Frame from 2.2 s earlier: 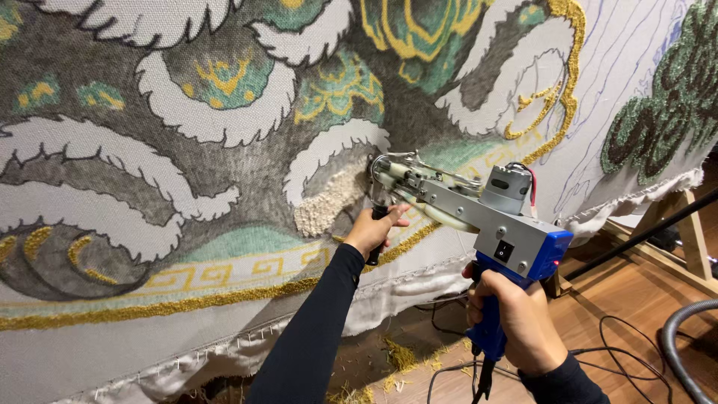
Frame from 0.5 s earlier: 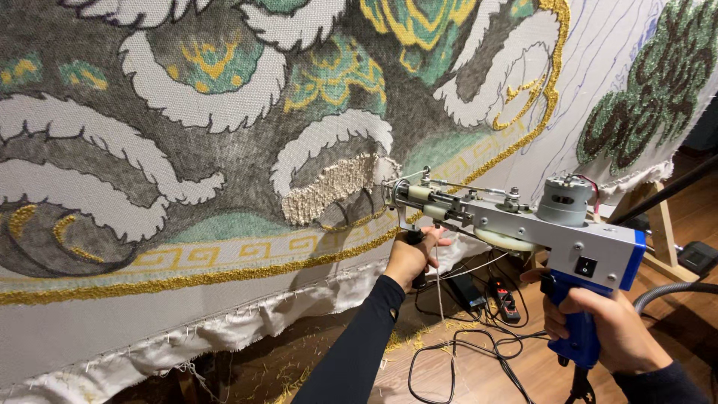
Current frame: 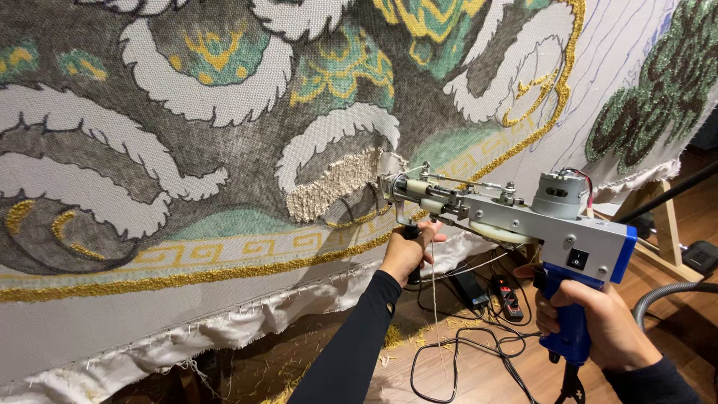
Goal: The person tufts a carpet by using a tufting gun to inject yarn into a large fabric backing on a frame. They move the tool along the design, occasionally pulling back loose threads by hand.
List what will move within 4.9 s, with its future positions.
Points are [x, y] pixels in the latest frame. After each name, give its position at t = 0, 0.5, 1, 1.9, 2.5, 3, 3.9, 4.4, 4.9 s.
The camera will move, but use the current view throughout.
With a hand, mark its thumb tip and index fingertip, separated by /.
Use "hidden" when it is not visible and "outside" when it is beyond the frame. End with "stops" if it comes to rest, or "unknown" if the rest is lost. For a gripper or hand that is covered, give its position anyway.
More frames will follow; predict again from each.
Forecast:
blue and silver tufting gun: [533, 227] [517, 223] [480, 228] [481, 220] [487, 214] [496, 211] [612, 230] [559, 203] [554, 228]
left hand: [435, 226]/[439, 228] [425, 221]/[426, 224] [399, 217]/[401, 220] [400, 206]/[401, 208] [402, 197]/[401, 197] [405, 192]/[405, 197] [477, 219]/[483, 221] [450, 219]/[459, 216] [424, 253]/[415, 239]
right hand: [558, 292]/[535, 281] [532, 288]/[515, 281] [479, 286]/[480, 298] [478, 276]/[478, 285] [482, 276]/[470, 273] [490, 275]/[484, 276] [626, 282]/[601, 268] [584, 227]/[630, 213] [386, 212]/[384, 216]

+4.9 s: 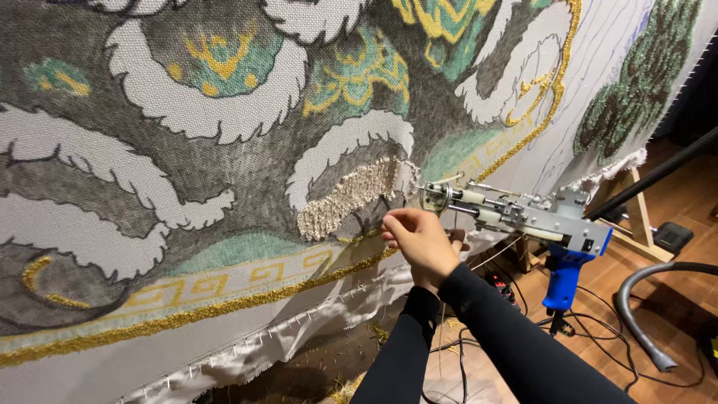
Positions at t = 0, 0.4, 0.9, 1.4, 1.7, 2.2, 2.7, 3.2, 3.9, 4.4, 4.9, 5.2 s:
blue and silver tufting gun: [550, 223] [552, 224] [559, 228] [563, 229] [562, 228] [575, 223] [574, 207] [581, 218] [567, 243] [556, 244] [544, 240] [541, 239]
short piece of cream yarn: hidden hidden hidden [383, 198] [380, 214] hidden hidden hidden hidden hidden hidden hidden
left hand: [420, 253]/[410, 240] [454, 250]/[440, 252] [462, 243]/[454, 245] [470, 236]/[470, 241] [472, 234]/[473, 241] [447, 228]/[460, 218] [455, 215]/[460, 210] [455, 235]/[466, 231] [448, 239]/[442, 249] [441, 235]/[440, 250] [435, 231]/[434, 248] [432, 229]/[432, 246]
right hand: [387, 217]/[383, 219] [389, 195]/[389, 205] [380, 218]/[387, 227] [385, 200]/[383, 203] [384, 218]/[385, 221] [400, 229]/[399, 224] [658, 202]/[674, 197] [626, 267]/[575, 279] [575, 280]/[565, 291] [563, 281]/[557, 294] [552, 277]/[551, 289] [547, 276]/[544, 287]

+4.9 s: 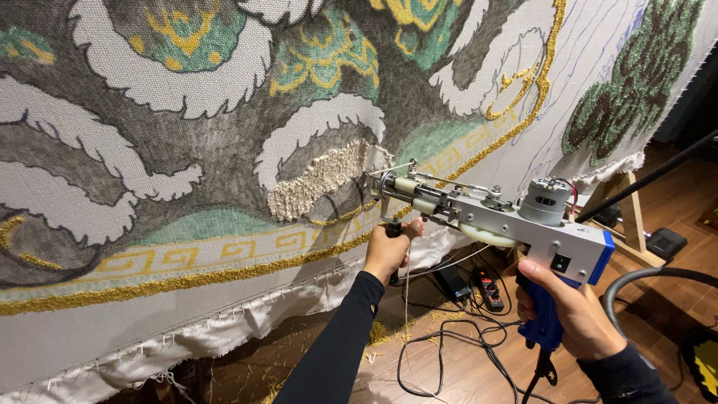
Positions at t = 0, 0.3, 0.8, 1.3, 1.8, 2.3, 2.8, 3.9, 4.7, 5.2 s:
blue and silver tufting gun: [523, 230] [519, 229] [518, 226] [523, 224] [521, 225] [493, 222] [471, 222] [461, 237] [463, 228] [467, 221]
left hand: [421, 220]/[420, 238] [417, 218]/[418, 236] [417, 217]/[416, 233] [421, 219]/[421, 234] [419, 219]/[419, 233] [399, 216]/[389, 238] [357, 220]/[347, 228] [348, 203]/[329, 192] [348, 196]/[328, 184] [348, 192]/[327, 181]
right hand: [526, 264]/[526, 277] [521, 263]/[520, 275] [519, 259]/[516, 271] [526, 257]/[527, 274] [523, 258]/[523, 275] [491, 257]/[492, 267] [462, 273]/[467, 277] [451, 293]/[446, 288] [456, 282]/[452, 281] [460, 275]/[452, 273]

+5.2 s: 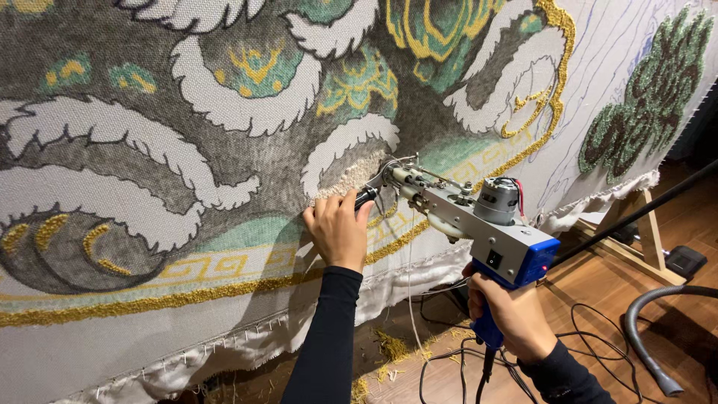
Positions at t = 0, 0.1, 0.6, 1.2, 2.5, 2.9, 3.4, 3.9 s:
blue and silver tufting gun: [480, 228] [481, 227] [483, 222] [486, 220] [539, 224] [574, 230] [570, 228] [545, 221]
left hand: [371, 204]/[352, 193] [370, 203]/[352, 194] [372, 202]/[352, 191] [372, 200]/[353, 192] [437, 219]/[432, 225] [459, 229]/[465, 234] [457, 232]/[458, 237] [439, 241]/[444, 244]
right hand: [475, 276]/[468, 275] [476, 276]/[469, 275] [476, 274]/[468, 272] [482, 270]/[472, 267] [547, 277]/[544, 289] [596, 290]/[568, 278] [594, 289]/[570, 277] [567, 278]/[542, 268]

